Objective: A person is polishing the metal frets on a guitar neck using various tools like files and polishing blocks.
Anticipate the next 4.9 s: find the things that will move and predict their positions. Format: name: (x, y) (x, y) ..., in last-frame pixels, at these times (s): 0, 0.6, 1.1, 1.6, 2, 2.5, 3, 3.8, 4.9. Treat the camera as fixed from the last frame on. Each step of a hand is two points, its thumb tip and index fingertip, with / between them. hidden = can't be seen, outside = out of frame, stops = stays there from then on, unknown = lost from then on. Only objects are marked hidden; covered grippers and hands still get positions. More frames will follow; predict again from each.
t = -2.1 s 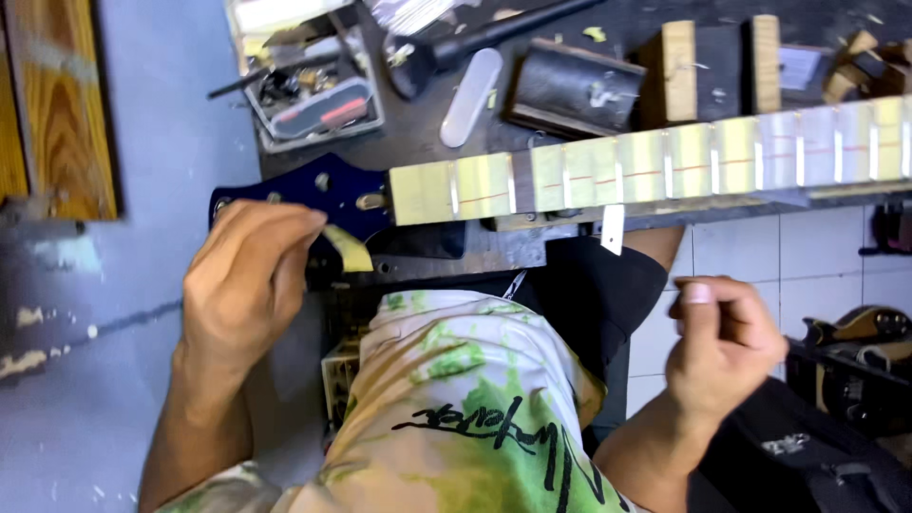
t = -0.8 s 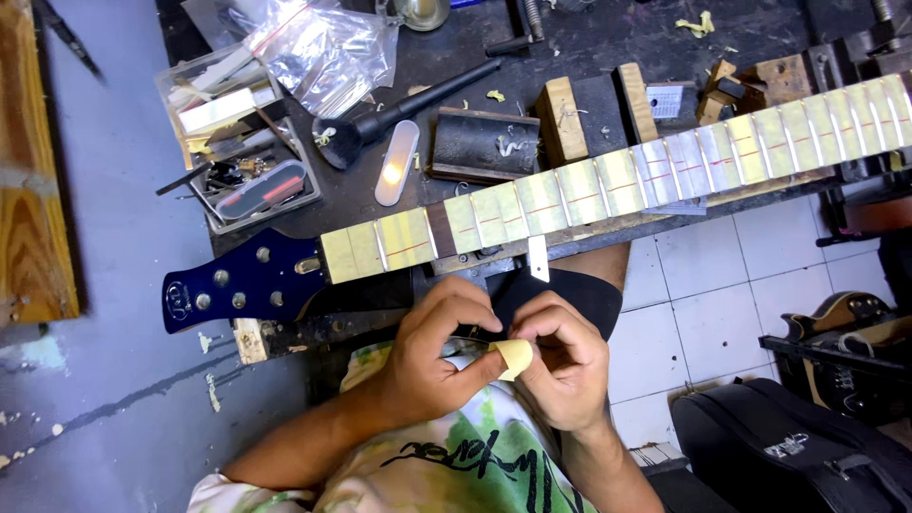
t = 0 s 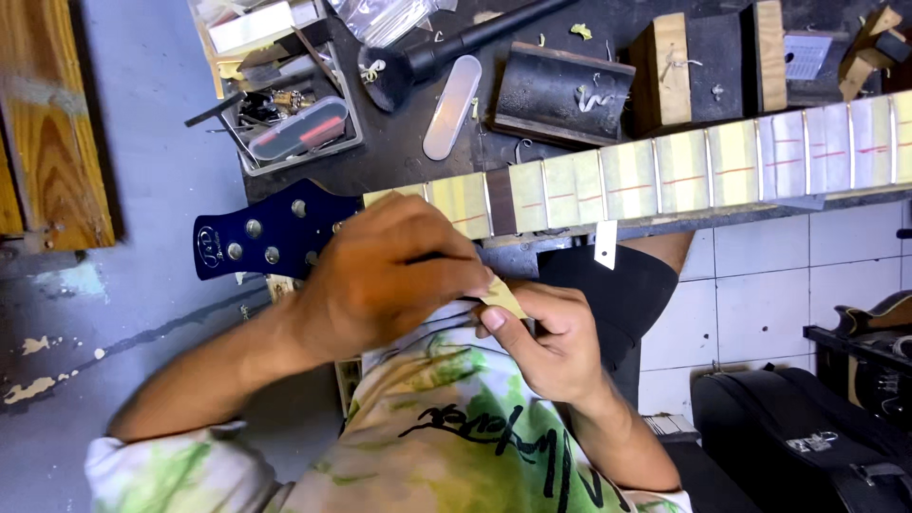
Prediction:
yellow masking tape strip: (502, 296) (513, 204) stops
left hand: (483, 275)/(485, 284) (514, 149)/(531, 143) (501, 151)/(513, 127) (504, 151)/(507, 127) (506, 149)/(507, 125) (507, 148)/(500, 124) (510, 148)/(501, 125) (510, 148)/(493, 132) (528, 154)/(521, 128)
right hand: (488, 311)/(484, 334) (509, 243)/(483, 261) (508, 240)/(484, 267) (506, 241)/(485, 265) (503, 243)/(482, 274) (501, 243)/(482, 270) (502, 241)/(480, 277) (504, 254)/(479, 271) (478, 287)/(470, 301)

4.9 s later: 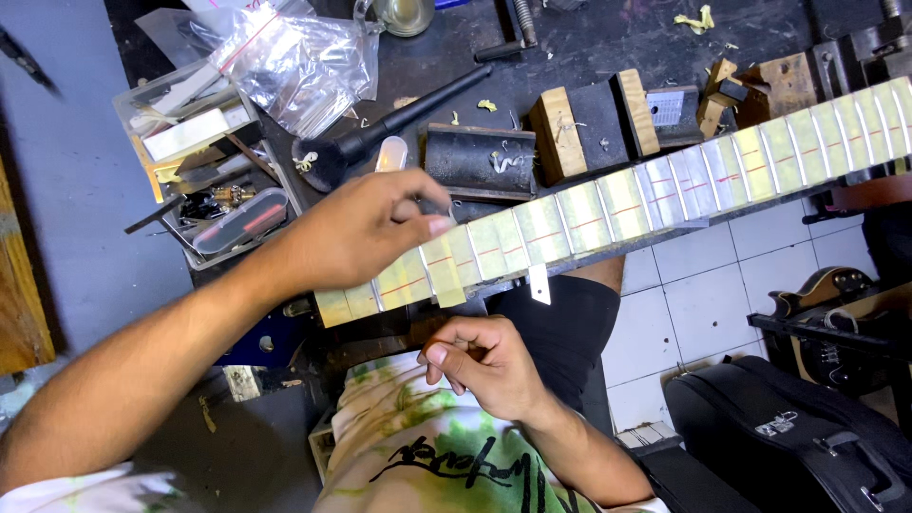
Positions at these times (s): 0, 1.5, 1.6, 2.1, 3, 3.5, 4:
yellow masking tape strip: (395, 286) (395, 286) (395, 286) (395, 286) (389, 274) (393, 274) (384, 268)
left hand: (452, 228)/(445, 202) (387, 269)/(378, 251) (363, 254)/(339, 272) (372, 250)/(329, 274) (400, 229)/(383, 278) (385, 245)/(373, 264) (368, 224)/(369, 236)

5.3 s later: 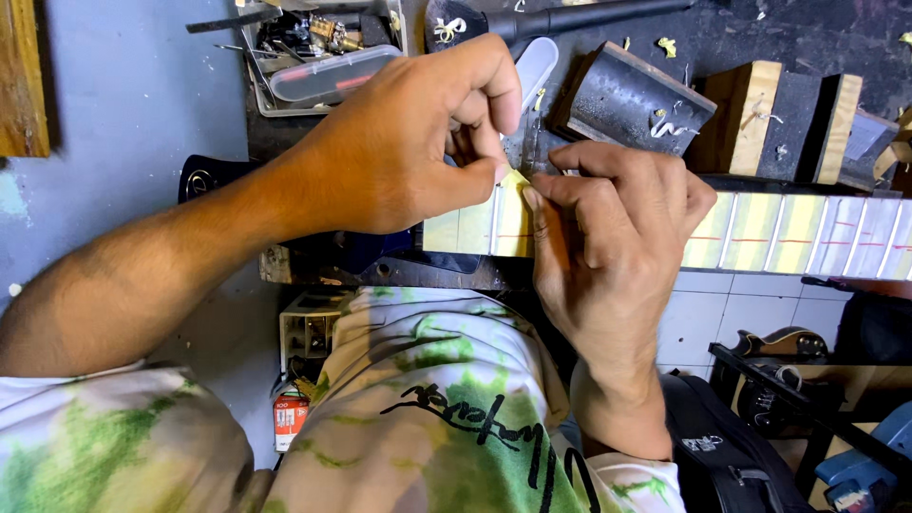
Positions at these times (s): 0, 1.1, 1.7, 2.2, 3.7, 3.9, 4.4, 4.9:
left hand: (497, 167)/(496, 134) (493, 169)/(479, 156) (494, 170)/(475, 154) (494, 175)/(483, 172) (500, 174)/(481, 155) (498, 174)/(481, 156) (502, 172)/(481, 157) (503, 179)/(472, 157)
right hand: (527, 185)/(541, 187) (522, 177)/(528, 186) (528, 191)/(538, 186) (523, 170)/(529, 178) (521, 185)/(538, 186) (523, 187)/(538, 183) (519, 188)/(538, 187) (520, 204)/(528, 202)

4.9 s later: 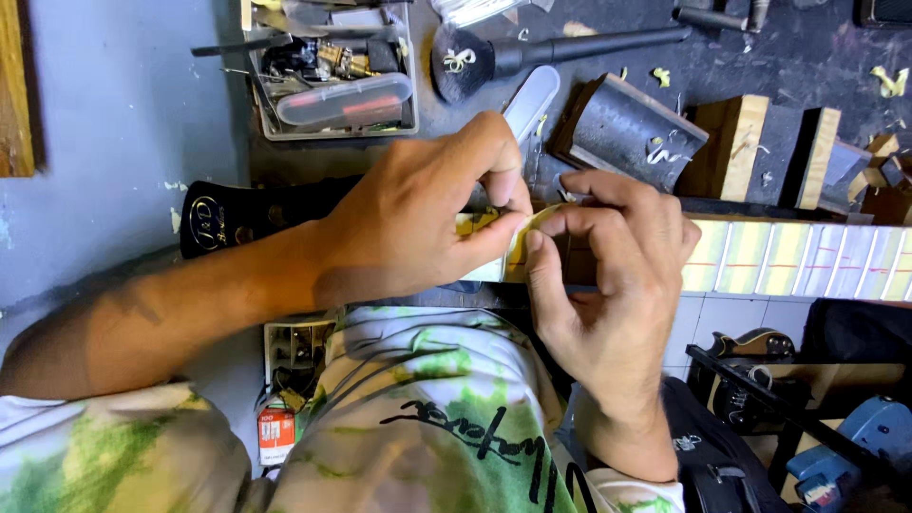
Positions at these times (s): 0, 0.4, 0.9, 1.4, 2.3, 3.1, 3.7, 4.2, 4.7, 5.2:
yellow masking tape strip: (523, 242) (522, 248) (528, 237) (533, 240) (546, 258) (522, 302) (513, 395) (527, 397) (539, 397) (539, 408)
yellow masking tape strip: hidden hidden (525, 208) (527, 207) (539, 235) (532, 230) (531, 248) (555, 289) (425, 258) (288, 225)
left hand: (521, 208)/(495, 190) (522, 205)/(497, 224) (515, 195)/(496, 180) (510, 200)/(513, 159) (548, 227)/(532, 228) (540, 194)/(516, 203) (542, 218)/(526, 215) (551, 283)/(522, 279) (518, 430)/(497, 421) (269, 235)/(237, 232)
right hand: (536, 232)/(544, 230) (544, 224)/(542, 227) (549, 235)/(551, 237) (547, 218)/(550, 205) (558, 264)/(569, 264) (536, 340)/(539, 332) (535, 394)/(536, 388) (553, 397)/(556, 394) (565, 393)/(566, 390) (566, 405)/(567, 399)

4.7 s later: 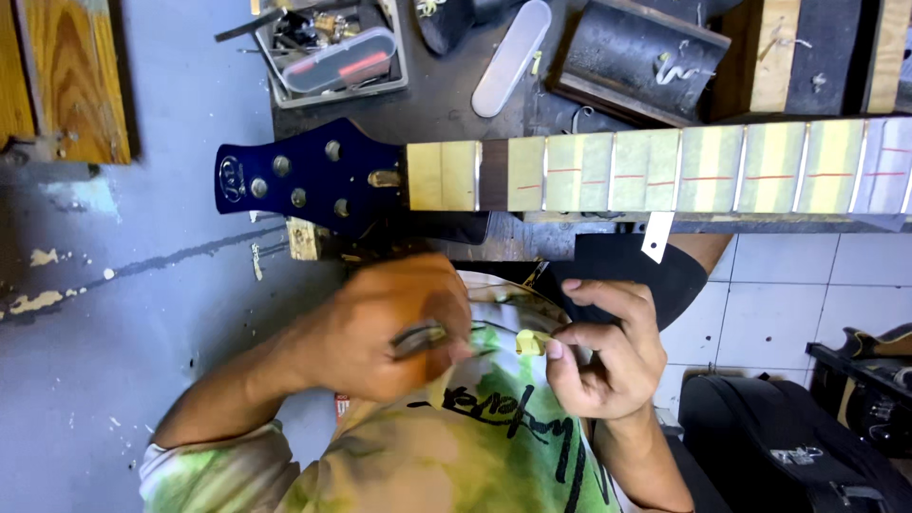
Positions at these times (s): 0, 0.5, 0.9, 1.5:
yellow masking tape strip: (530, 342) (530, 353) (521, 349) (514, 350)
yellow masking tape strip: (361, 174) (250, 156) (253, 155) (258, 172)
left hand: (471, 350)/(456, 345) (239, 167)/(203, 158) (239, 155)/(200, 137) (259, 163)/(212, 132)

